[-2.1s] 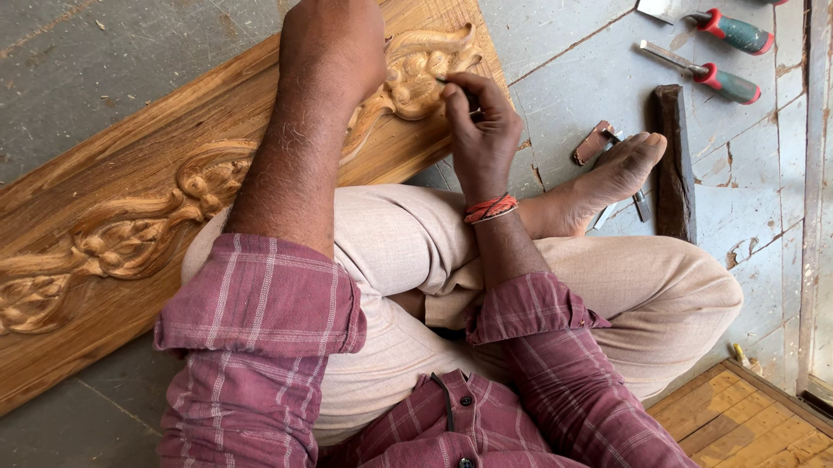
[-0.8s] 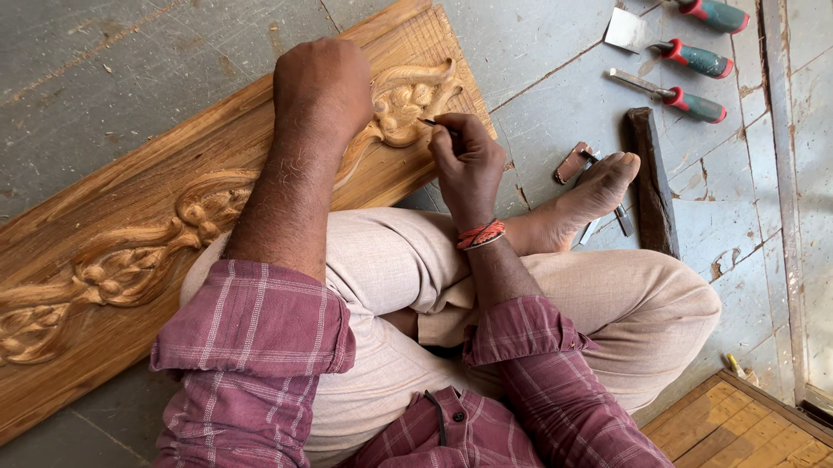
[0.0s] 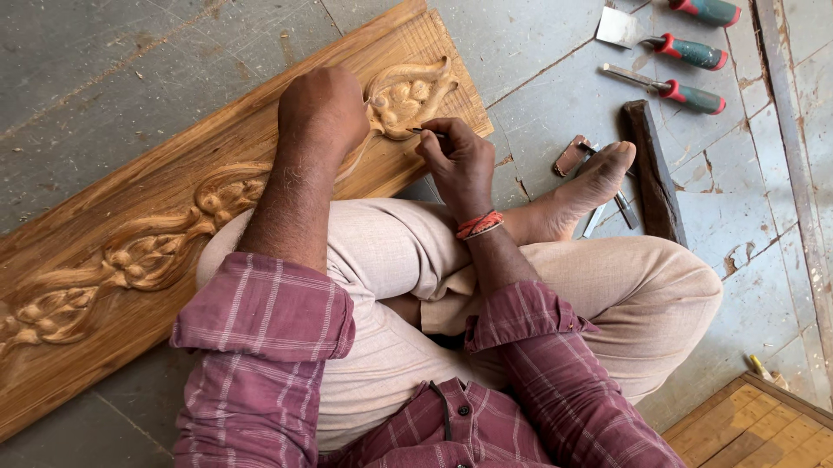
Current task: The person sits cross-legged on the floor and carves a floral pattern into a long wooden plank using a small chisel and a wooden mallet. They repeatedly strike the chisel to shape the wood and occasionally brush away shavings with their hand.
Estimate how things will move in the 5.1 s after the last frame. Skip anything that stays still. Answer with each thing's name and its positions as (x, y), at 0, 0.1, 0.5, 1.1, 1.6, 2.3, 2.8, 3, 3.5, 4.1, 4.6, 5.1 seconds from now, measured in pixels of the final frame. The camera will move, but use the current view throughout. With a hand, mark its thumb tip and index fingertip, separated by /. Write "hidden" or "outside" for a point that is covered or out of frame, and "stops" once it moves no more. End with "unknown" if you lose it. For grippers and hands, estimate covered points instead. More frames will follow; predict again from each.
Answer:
short pencil: (423, 131) (415, 131) (411, 134) (413, 133) (416, 133) (424, 132) (432, 128) (431, 130) (446, 118) (446, 113) (453, 104) (454, 101)
right hand: (421, 132)/(421, 128) (418, 135)/(418, 132) (412, 137)/(413, 133) (412, 134)/(412, 131) (415, 133)/(415, 132) (423, 132)/(424, 131) (434, 127)/(435, 127) (434, 130)/(436, 129) (451, 117)/(449, 116) (449, 113)/(448, 113) (457, 106)/(455, 103) (459, 107)/(457, 101)

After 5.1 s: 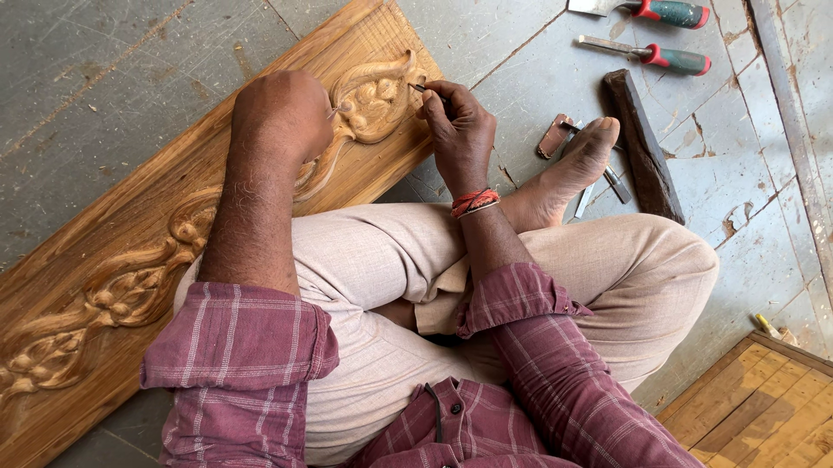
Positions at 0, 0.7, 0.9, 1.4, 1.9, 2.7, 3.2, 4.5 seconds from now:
short pencil: (423, 88) (436, 75) hidden hidden hidden (434, 63) (427, 76) (389, 102)
left hand: (319, 125)/(310, 121) (319, 125)/(310, 123) (326, 83)/(319, 81) outside (339, 84)/(335, 86) (324, 105)/(318, 107) (325, 102)/(318, 103) (316, 98)/(312, 96)
right hand: (428, 95)/(427, 88) (440, 83)/(439, 77) (442, 87)/(447, 79) (407, 121)/(410, 117) (456, 98)/(454, 98) (439, 72)/(437, 67) (434, 76)/(430, 75) (395, 99)/(398, 98)

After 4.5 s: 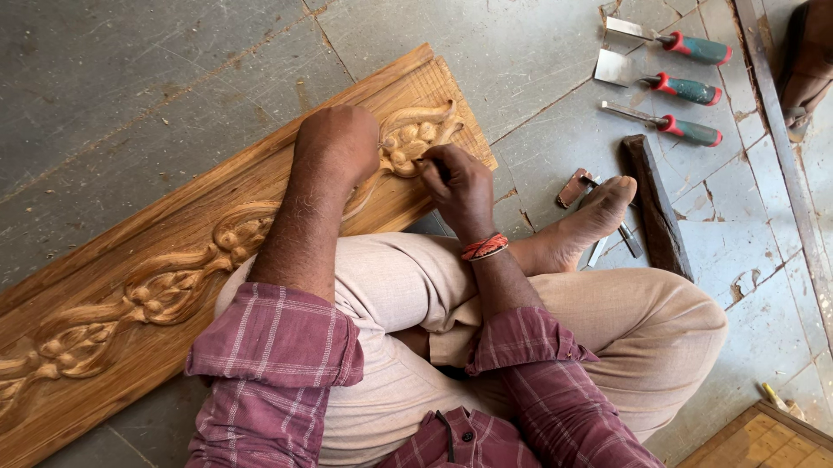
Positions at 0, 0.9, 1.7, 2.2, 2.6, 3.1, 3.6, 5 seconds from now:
short pencil: (423, 160) (440, 144) (465, 119) (482, 103) (452, 117) (511, 102) (597, 136) (572, 134)
folded reddish sandpaper piece: hidden hidden hidden hidden hidden (435, 113) (443, 115) (430, 136)
left hand: (361, 152)/(356, 150) (361, 152)/(358, 150) (358, 149)/(357, 148) (356, 151)/(356, 149) (354, 149)/(354, 149) (430, 121)/(424, 116) (428, 136)/(427, 135) (413, 138)/(414, 135)
right hand: (428, 158)/(431, 157) (442, 145)/(444, 142) (406, 136)/(409, 126) (485, 107)/(481, 102) (464, 123)/(459, 114) (524, 114)/(522, 103) (616, 149)/(609, 133) (586, 142)/(580, 129)

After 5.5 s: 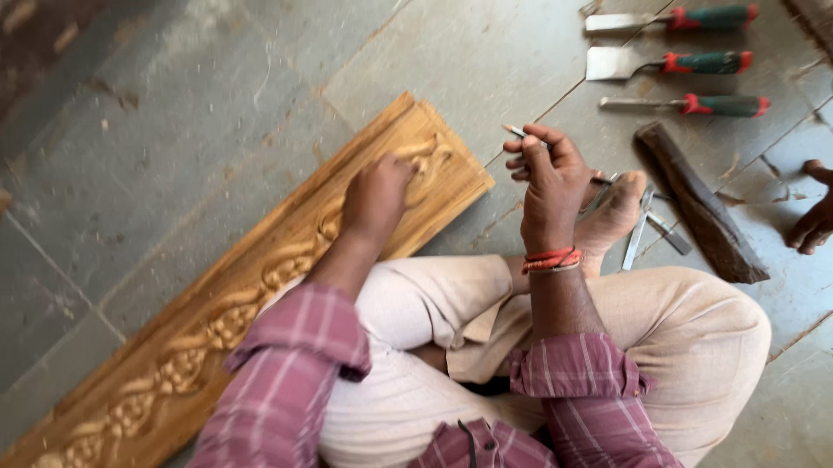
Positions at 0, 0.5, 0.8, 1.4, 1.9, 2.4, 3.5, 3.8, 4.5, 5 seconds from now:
short pencil: (521, 134) (507, 149) (497, 157) (492, 153) (484, 155) (481, 152) (478, 154) (468, 162) (420, 196) (415, 195)
folded reddish sandpaper piece: (411, 166) (379, 187) (378, 191) (400, 180) (418, 174) (416, 173) (295, 140) (251, 127) (299, 124) (308, 130)
left hand: (406, 180)/(409, 179) (383, 192)/(374, 188) (383, 195)/(367, 175) (399, 186)/(396, 180) (411, 171)/(413, 172) (406, 174)/(410, 176) (405, 151)/(402, 153) (261, 127)/(264, 131) (291, 116)/(299, 120) (295, 117)/(302, 125)
right hand: (532, 142)/(527, 132) (518, 150)/(512, 142) (507, 158)/(502, 149) (499, 157)/(494, 149) (496, 159)/(491, 151) (492, 158)/(488, 151) (489, 159)/(485, 151) (468, 170)/(469, 159) (421, 193)/(422, 190) (417, 198)/(418, 193)

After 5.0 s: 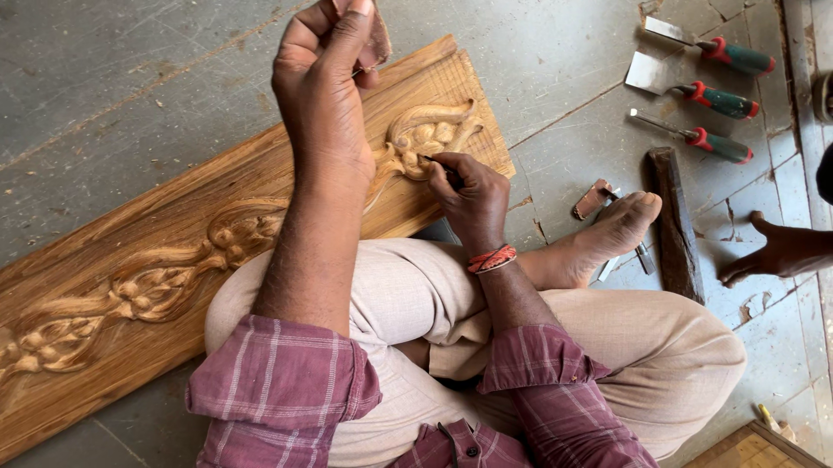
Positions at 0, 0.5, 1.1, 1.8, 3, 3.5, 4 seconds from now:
short pencil: (432, 160) (443, 157) (450, 155) (439, 165) (446, 162) (449, 161) (439, 167)
folded reddish sandpaper piece: (368, 35) (376, 34) (373, 44) (376, 52) (372, 60) stops
left hand: (360, 6)/(358, 22) (368, 6)/(364, 21) (362, 10)/(353, 31) (367, 23)/(353, 47) (361, 32)/(352, 53) (360, 37)/(352, 58) (362, 40)/(359, 61)
right hand: (434, 164)/(436, 159) (445, 160)/(448, 156) (451, 159)/(455, 155) (439, 167)/(442, 162) (448, 164)/(450, 161) (450, 162)/(453, 161) (440, 169)/(442, 165)

